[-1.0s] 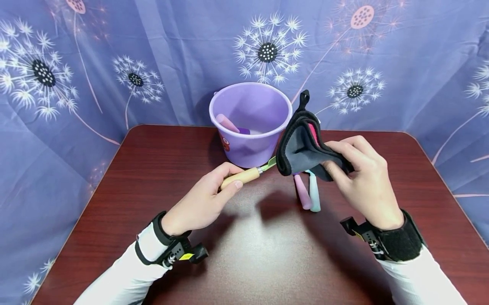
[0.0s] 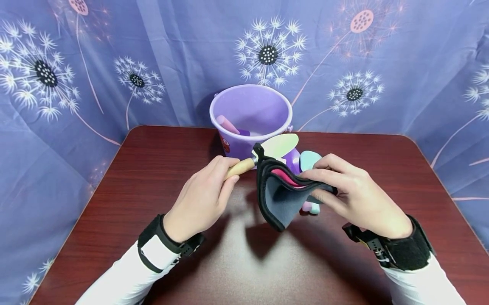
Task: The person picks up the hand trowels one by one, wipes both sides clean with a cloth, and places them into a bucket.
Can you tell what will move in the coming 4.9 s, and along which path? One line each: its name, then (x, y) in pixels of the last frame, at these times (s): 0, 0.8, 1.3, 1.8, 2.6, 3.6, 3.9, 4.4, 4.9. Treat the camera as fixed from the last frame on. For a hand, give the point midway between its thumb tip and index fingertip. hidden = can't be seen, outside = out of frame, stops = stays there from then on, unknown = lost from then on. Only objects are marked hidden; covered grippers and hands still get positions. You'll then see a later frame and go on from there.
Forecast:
grey and pink cloth with black trim: (284, 190) (295, 191) (296, 191) (299, 187) (304, 172) (329, 139) (330, 139) (329, 140) (327, 142)
green trowel with wooden handle: (258, 158) (242, 114) (248, 127) (245, 132) (253, 134) stops
purple trowel with pink handle: (295, 167) (295, 167) (295, 167) (295, 167) (295, 167) (295, 167) (300, 174) (297, 173) (284, 179)
left hand: (242, 170) (225, 117) (237, 119) (245, 131) (248, 120) (294, 185) (308, 188) (294, 186) (275, 195)
right hand: (310, 185) (318, 190) (319, 188) (321, 186) (327, 176) (354, 149) stops

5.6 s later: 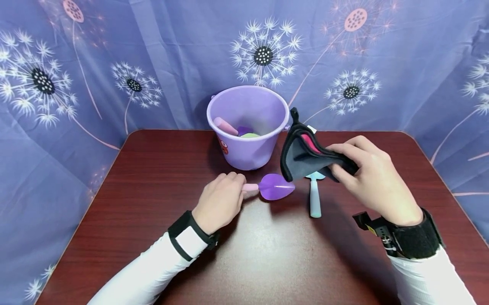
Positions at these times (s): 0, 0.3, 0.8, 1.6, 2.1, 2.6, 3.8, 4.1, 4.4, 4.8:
grey and pink cloth with black trim: (307, 154) (294, 169) (279, 176) (296, 159) (304, 155) (291, 168) (273, 181) (275, 183) (291, 168) (299, 161)
purple trowel with pink handle: (261, 187) (255, 175) (255, 178) (255, 163) (253, 160) (256, 164) (253, 171) (253, 175) (264, 169) (261, 163)
left hand: (245, 191) (240, 181) (248, 184) (240, 175) (238, 172) (242, 177) (249, 178) (251, 182) (248, 180) (243, 176)
right hand: (333, 158) (320, 167) (304, 172) (324, 159) (332, 155) (316, 164) (298, 177) (301, 175) (317, 165) (328, 159)

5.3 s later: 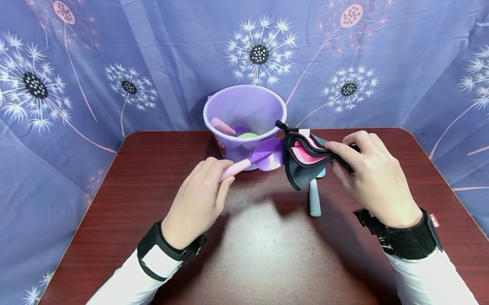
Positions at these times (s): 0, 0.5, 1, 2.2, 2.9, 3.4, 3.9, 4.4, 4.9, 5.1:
grey and pink cloth with black trim: (307, 157) (305, 161) (294, 168) (277, 185) (285, 177) (296, 162) (303, 157) (306, 160) (300, 168) (295, 171)
purple trowel with pink handle: (252, 161) (252, 161) (253, 163) (255, 170) (259, 171) (257, 166) stops
left hand: (236, 173) (237, 173) (238, 174) (245, 180) (244, 182) (241, 179) stops
right hand: (336, 152) (333, 154) (320, 161) (300, 176) (309, 167) (323, 158) (332, 153) (335, 153) (325, 159) (320, 163)

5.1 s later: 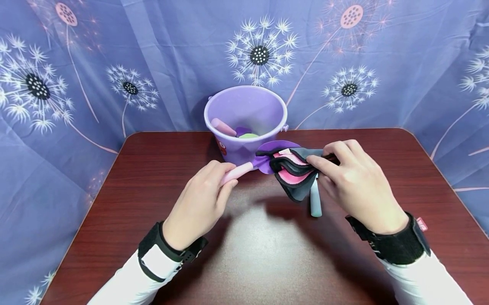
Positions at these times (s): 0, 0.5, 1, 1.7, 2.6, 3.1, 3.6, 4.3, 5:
grey and pink cloth with black trim: (295, 171) (282, 182) (275, 185) (275, 184) (297, 162) (303, 160) (295, 168) (277, 177) (281, 189)
purple trowel with pink handle: (254, 164) (256, 165) (254, 168) (251, 178) (255, 166) (255, 165) (258, 170) (255, 165) (257, 161)
left hand: (239, 176) (242, 177) (245, 179) (248, 183) (241, 178) (240, 178) (243, 183) (241, 179) (239, 176)
right hand: (320, 163) (304, 175) (299, 179) (302, 173) (326, 157) (333, 153) (321, 161) (305, 172) (310, 178)

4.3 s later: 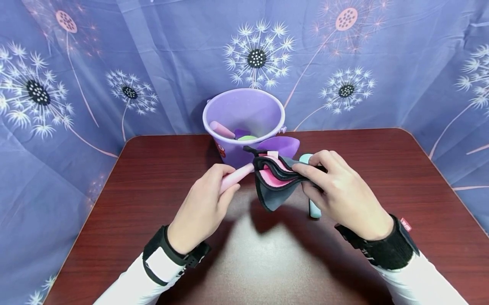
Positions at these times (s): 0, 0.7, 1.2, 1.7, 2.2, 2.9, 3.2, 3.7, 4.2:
grey and pink cloth with black trim: (275, 178) (278, 190) (282, 185) (291, 174) (302, 164) (318, 151) (307, 160) (291, 173) (286, 181)
purple trowel with pink handle: (253, 166) (254, 163) (251, 179) (262, 174) (263, 175) (260, 169) (263, 171) (263, 172) (257, 172)
left hand: (239, 181) (237, 177) (245, 186) (247, 188) (245, 186) (240, 180) (244, 184) (247, 187) (244, 183)
right hand: (302, 173) (307, 178) (310, 171) (320, 162) (333, 154) (342, 145) (335, 152) (319, 164) (315, 168)

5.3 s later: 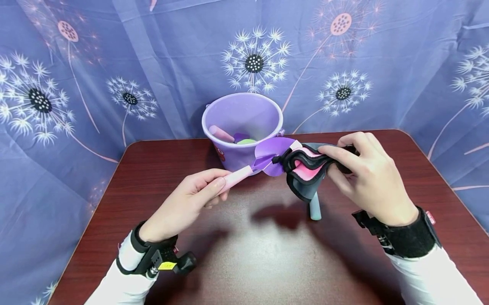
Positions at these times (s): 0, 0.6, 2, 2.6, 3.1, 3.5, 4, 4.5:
grey and pink cloth with black trim: (309, 168) (317, 161) (292, 184) (288, 188) (297, 175) (306, 165) (313, 160) (310, 164)
purple trowel with pink handle: (254, 168) (253, 170) (263, 182) (261, 189) (261, 186) (258, 183) (256, 178) (254, 174)
left hand: (233, 183) (231, 183) (247, 192) (247, 197) (242, 194) (238, 192) (235, 187) (233, 184)
right hand: (329, 155) (338, 153) (313, 175) (313, 175) (320, 165) (327, 157) (333, 153) (332, 155)

